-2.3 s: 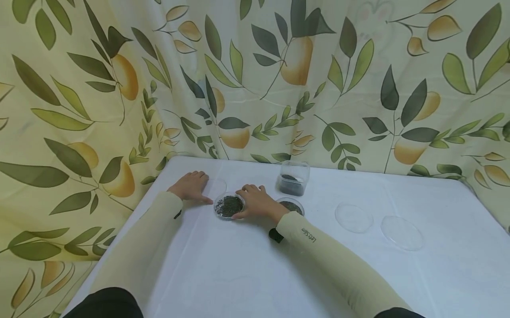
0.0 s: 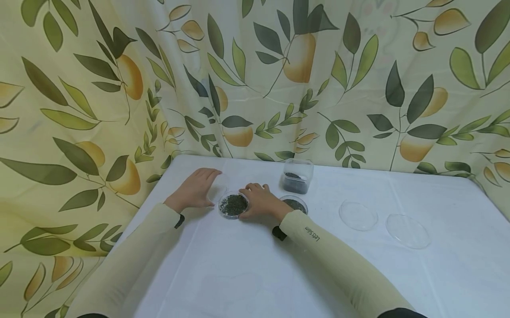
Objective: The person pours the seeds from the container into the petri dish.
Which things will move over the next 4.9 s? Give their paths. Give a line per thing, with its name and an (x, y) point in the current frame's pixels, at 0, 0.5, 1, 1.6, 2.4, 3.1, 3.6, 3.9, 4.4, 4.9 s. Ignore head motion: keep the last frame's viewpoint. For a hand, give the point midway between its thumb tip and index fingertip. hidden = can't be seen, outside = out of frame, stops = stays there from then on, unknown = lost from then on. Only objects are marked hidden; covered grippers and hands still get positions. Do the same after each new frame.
clear round petri dish lid: (218, 189) (225, 192) (230, 197) (236, 201) stops
left hand: (227, 189) (234, 192) (239, 196) (244, 200) (251, 203) (254, 203) (263, 188) (273, 184) (281, 178) (282, 171)
right hand: (248, 204) (250, 203) (251, 202) (253, 204) (256, 204) (264, 201) (281, 199) (301, 198) (345, 203) (370, 212)

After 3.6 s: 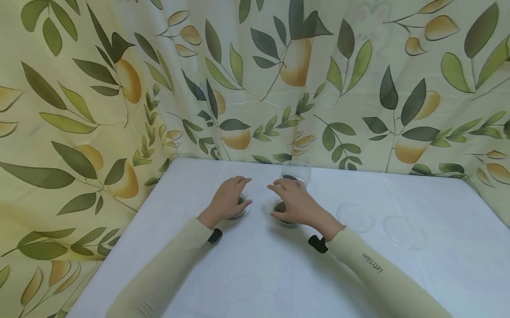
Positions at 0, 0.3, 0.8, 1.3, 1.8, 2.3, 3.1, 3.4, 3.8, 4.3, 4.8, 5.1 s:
left hand: (261, 190) (271, 186) (279, 180) (279, 173) (285, 173) (289, 174) (295, 176) (299, 177) (299, 179) (301, 178) (304, 177) (305, 178)
right hand: (278, 200) (298, 199) (341, 204) (367, 213) (373, 218) stops

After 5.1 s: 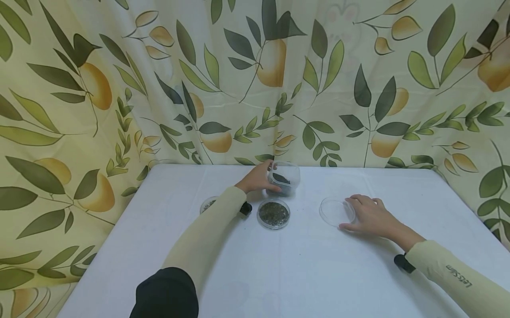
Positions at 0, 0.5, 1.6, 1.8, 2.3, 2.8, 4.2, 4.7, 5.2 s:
clear square seed container: (284, 178) (285, 177) (297, 176) (301, 176) (306, 176) (310, 178) (320, 181) (325, 183) (330, 186)
left hand: (288, 177) (289, 176) (301, 173) (304, 174) (308, 174) (312, 176) (322, 178) (326, 180) (330, 181)

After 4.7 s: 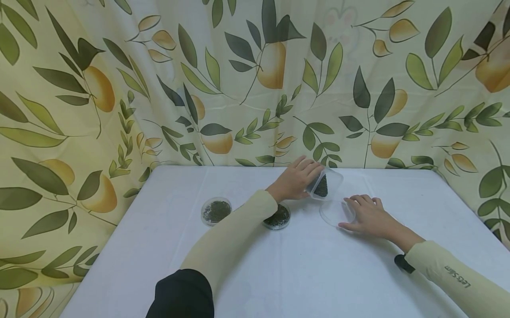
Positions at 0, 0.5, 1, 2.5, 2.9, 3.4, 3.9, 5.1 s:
clear square seed container: (325, 184) (330, 186) (333, 186) hidden (336, 186) (336, 186) (335, 185) (333, 183)

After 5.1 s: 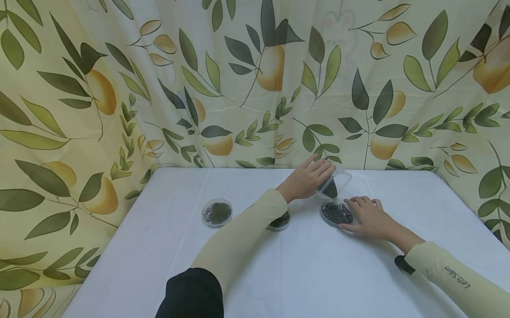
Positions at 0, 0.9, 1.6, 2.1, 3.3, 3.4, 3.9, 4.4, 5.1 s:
clear square seed container: (332, 184) (338, 185) (332, 184) (327, 182) (302, 182) (301, 182) (294, 184) stops
left hand: (335, 176) (339, 176) (333, 177) (327, 176) (305, 178) (303, 178) (294, 181) (305, 176) (342, 202)
right hand: (350, 213) (350, 213) (349, 213) (349, 213) (349, 213) (349, 213) (349, 213) (349, 213) (376, 219)

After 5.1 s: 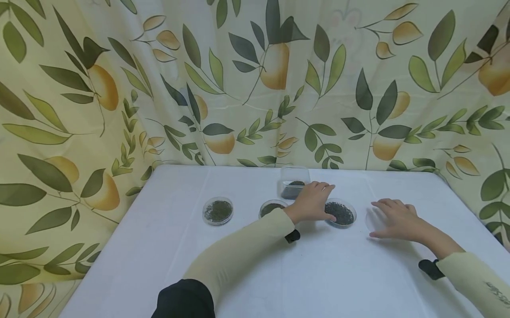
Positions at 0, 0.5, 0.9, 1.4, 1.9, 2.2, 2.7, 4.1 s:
clear round petri dish lid: (385, 221) (385, 224) (381, 223) (376, 221) (371, 212) (357, 207) (343, 210) hidden
left hand: (344, 202) (342, 208) (338, 211) stops
right hand: (378, 219) (395, 226) (391, 224) (386, 220) (378, 208) (367, 204) (350, 206) unknown

